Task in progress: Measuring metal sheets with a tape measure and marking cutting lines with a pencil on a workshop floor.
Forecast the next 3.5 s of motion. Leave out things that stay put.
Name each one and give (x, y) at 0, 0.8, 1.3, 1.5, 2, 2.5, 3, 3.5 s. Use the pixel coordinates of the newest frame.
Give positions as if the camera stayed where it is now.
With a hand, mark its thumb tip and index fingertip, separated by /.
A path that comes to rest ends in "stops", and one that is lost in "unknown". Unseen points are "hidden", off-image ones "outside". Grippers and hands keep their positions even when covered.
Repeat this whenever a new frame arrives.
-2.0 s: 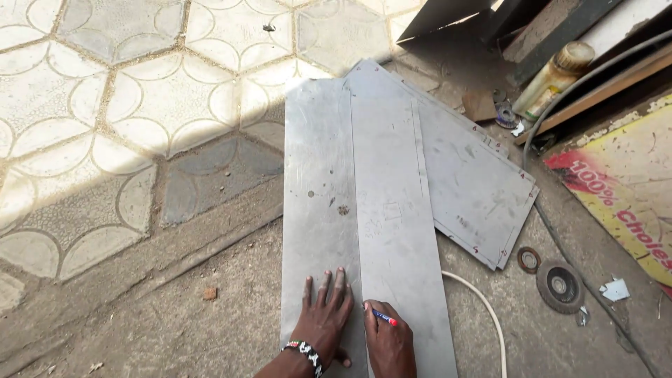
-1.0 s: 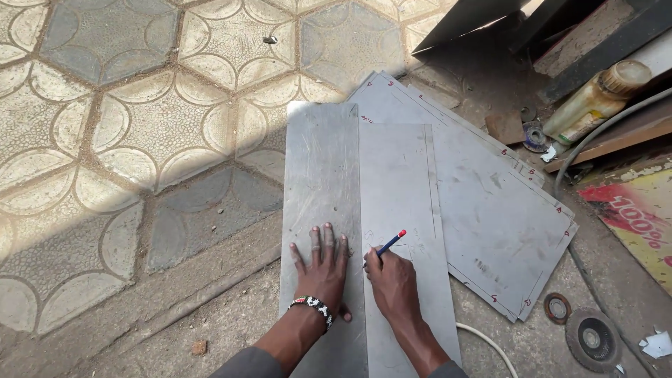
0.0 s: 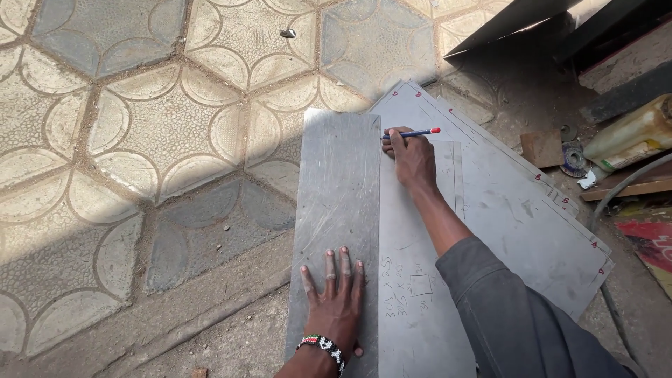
blue pencil with red end: (413, 133) (398, 348) outside outside outside outside outside outside
long narrow shiny metal strip: (334, 278) (334, 278) (334, 278) (334, 278) (334, 278) (334, 278) (323, 362) (266, 377)
wide grey metal sheet with pencil lines: (415, 283) (415, 283) (415, 283) (415, 283) (415, 283) (415, 283) (415, 283) outside
left hand: (353, 349)/(358, 263) (352, 356)/(354, 263) (352, 359)/(354, 264) (353, 361)/(353, 266) (355, 361)/(354, 268) (357, 359)/(342, 294) outside outside
right hand: (394, 130)/(384, 135) (383, 345)/(390, 376) outside outside outside outside outside outside

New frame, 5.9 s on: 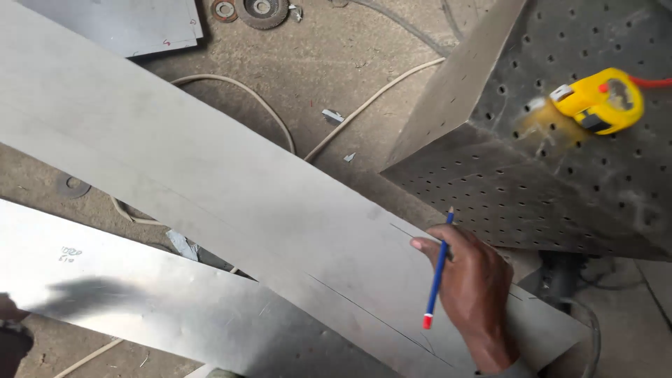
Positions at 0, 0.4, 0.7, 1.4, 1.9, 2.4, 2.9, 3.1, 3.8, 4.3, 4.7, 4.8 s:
blue pencil with red end: (439, 269) (396, 102) hidden hidden outside outside outside outside outside outside outside outside
long narrow shiny metal strip: (136, 294) (344, 338) stops
wide grey metal sheet with pencil lines: (236, 194) (238, 167) (192, 106) (246, 74) (379, 11) (392, 52) (447, 52) (470, 55) (485, 26) (469, 16) stops
left hand: (49, 271)/(24, 288) outside/(76, 167) unknown
right hand: (417, 241)/(431, 244) (332, 24)/(414, 27) unknown

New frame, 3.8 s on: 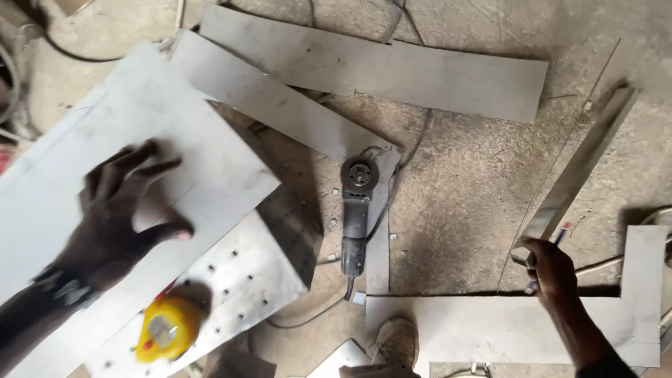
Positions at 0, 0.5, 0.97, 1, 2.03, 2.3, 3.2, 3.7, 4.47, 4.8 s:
blue pencil with red end: (549, 255) (389, 340) (236, 359) (234, 354) (231, 333) (229, 333) (239, 332) (233, 331) (231, 336) (230, 336)
wide grey metal sheet with pencil lines: (74, 226) (40, 278) stops
long metal straightedge bar: (575, 173) hidden hidden hidden outside outside outside outside outside outside
left hand: (191, 235)/(175, 162) (160, 239)/(125, 146) outside outside (32, 163)/(4, 121) (64, 161)/(11, 107) (71, 161)/(16, 105) (71, 160)/(17, 106) (73, 161)/(22, 106) (74, 161)/(24, 108)
right hand: (527, 245)/(530, 257) (337, 360)/(360, 359) (244, 359)/(226, 304) (242, 354)/(224, 300) (236, 339)/(229, 281) (246, 337)/(235, 284) (246, 338)/(243, 281) (242, 338)/(238, 282) stops

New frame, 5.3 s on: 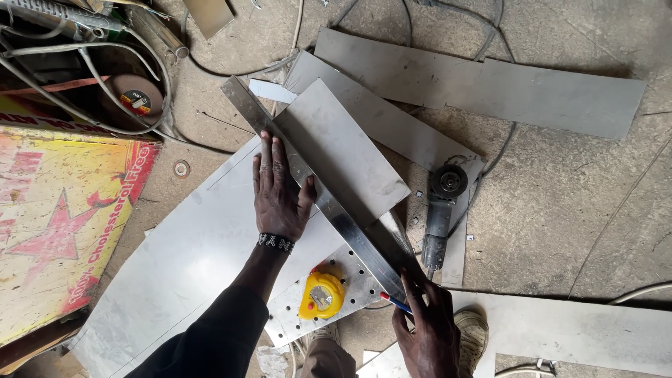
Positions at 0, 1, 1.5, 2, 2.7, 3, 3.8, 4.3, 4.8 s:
blue pencil with red end: (397, 302) (373, 206) (314, 154) (287, 113) (410, 230) (388, 306) (617, 357) (643, 353) hidden
wide grey metal sheet with pencil lines: (224, 242) (224, 242) (224, 242) (224, 242) (224, 242) (224, 242) (249, 214) (353, 199) (340, 209)
long metal straightedge bar: (322, 191) (318, 199) (305, 195) (299, 187) (317, 199) (324, 191) (642, 267) outside outside
left hand: (309, 177)/(277, 140) (309, 176)/(274, 140) (307, 174)/(268, 137) (306, 174)/(268, 135) (306, 177)/(272, 141) (309, 181)/(274, 144) (268, 140)/(242, 150) (408, 84)/(360, 82) (389, 125)/(365, 102)
right hand: (399, 308)/(404, 268) (359, 203)/(354, 201) (295, 148)/(297, 155) (270, 115)/(271, 117) (385, 227)/(374, 222) (375, 296)/(395, 257) (599, 342)/(623, 348) (637, 349)/(641, 349) (568, 334)/(531, 319)

